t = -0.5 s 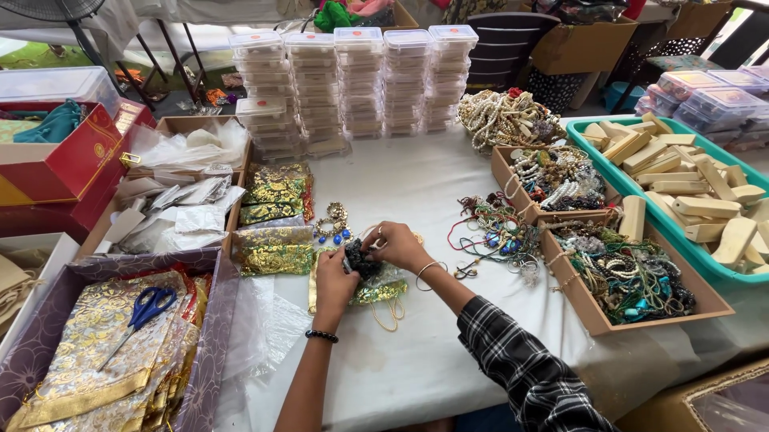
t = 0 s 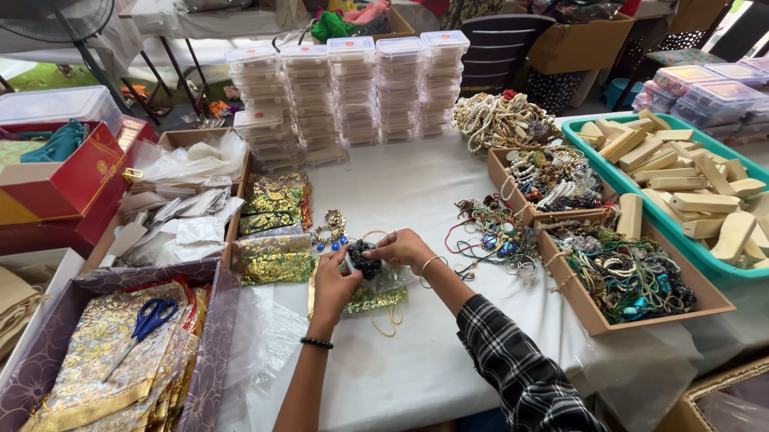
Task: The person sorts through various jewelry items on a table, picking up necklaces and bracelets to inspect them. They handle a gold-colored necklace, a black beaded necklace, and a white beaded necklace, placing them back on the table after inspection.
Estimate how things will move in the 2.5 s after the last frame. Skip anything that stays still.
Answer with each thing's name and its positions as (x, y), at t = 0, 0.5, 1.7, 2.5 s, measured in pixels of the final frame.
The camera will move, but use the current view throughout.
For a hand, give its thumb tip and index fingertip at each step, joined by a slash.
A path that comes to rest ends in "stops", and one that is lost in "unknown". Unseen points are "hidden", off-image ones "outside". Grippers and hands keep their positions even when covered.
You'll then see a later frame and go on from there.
black beaded necklace: (364, 259) (405, 267) (426, 293) (443, 286)
small clear plastic bag: (375, 274) (399, 246) (413, 273) (450, 262)
left hand: (360, 273)/(346, 245) (390, 247)/(384, 212) (388, 261)/(410, 246) (427, 282)/(424, 255)
right hand: (367, 255)/(379, 251) (410, 218)/(423, 220) (431, 280)/(438, 283) (450, 279)/(432, 270)

